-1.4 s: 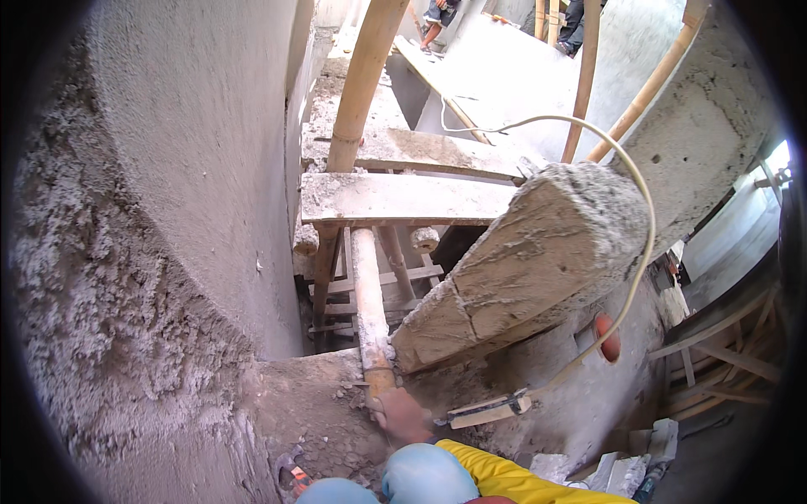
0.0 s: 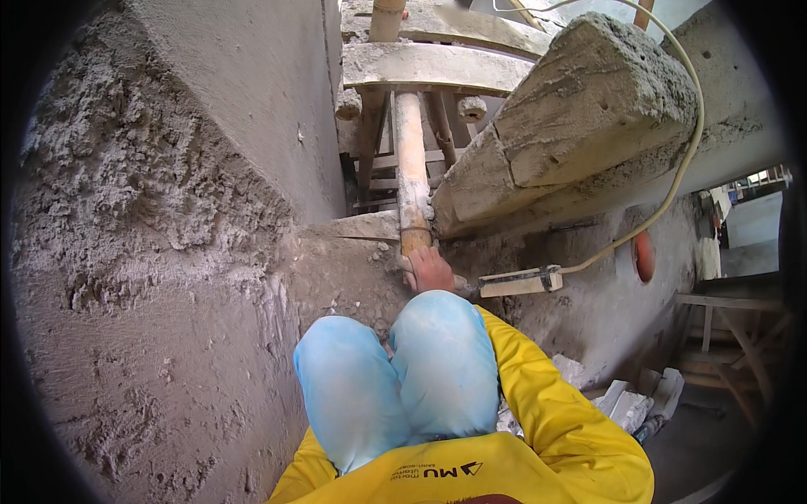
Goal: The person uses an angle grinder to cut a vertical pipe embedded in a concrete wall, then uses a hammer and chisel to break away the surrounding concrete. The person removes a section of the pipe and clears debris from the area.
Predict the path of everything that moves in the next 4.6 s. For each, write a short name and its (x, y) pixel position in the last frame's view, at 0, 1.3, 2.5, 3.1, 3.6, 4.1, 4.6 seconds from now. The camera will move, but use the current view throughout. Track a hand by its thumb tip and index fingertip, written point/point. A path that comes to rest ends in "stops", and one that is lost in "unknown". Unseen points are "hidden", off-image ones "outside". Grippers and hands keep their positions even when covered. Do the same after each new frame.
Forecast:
chisel with orange and black handle: hidden hidden (546, 356) (540, 355) (532, 359) (522, 363) (509, 369)
right hand: (409, 276)/(412, 261) (502, 366)/(513, 365) (563, 348)/(541, 348) (534, 356)/(538, 361) (552, 342)/(563, 329) (624, 63)/(634, 25) (548, 41)/(556, 8)

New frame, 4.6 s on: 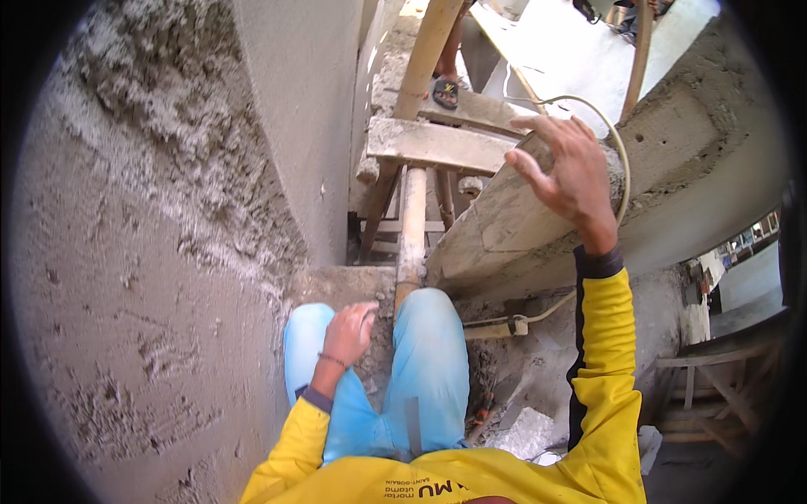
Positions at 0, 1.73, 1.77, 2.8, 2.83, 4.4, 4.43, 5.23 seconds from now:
left hand: (375, 320)/(378, 303) (432, 332)/(402, 313) (431, 332)/(401, 313) (425, 335)/(395, 323) (426, 334)/(396, 322) outside outside outside
right hand: (513, 151)/(527, 123) (542, 165)/(560, 150) (541, 166)/(560, 150) (526, 188)/(539, 165) (527, 188)/(539, 164) outside outside outside

